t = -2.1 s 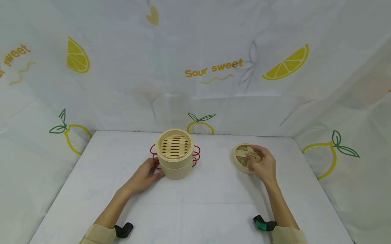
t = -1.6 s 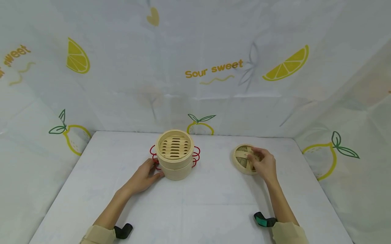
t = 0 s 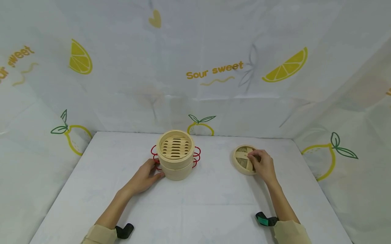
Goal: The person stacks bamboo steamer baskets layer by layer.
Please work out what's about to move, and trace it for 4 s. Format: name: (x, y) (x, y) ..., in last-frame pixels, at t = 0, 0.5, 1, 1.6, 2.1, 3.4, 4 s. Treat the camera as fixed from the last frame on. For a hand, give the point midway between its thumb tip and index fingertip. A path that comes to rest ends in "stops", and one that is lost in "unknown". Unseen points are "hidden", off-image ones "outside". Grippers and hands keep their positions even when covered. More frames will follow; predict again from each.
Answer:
round woven bamboo steamer lid: (246, 159) (245, 159) (240, 155) (229, 150) (222, 149) (204, 143) (200, 142)
right hand: (254, 156) (254, 156) (250, 152) (240, 148) (232, 146) (216, 140) (211, 138)

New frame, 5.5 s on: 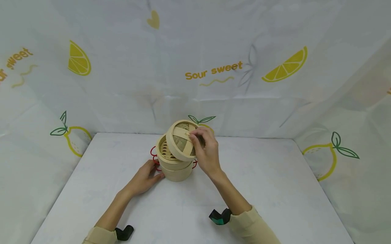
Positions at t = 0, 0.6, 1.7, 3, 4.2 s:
round woven bamboo steamer lid: (183, 140) (177, 140) (173, 142) stops
right hand: (195, 136) (185, 135) (179, 137) (178, 138) (180, 135)

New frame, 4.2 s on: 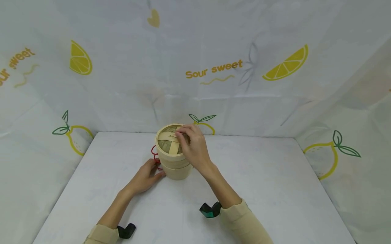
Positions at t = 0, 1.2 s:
right hand: (180, 133) (209, 140)

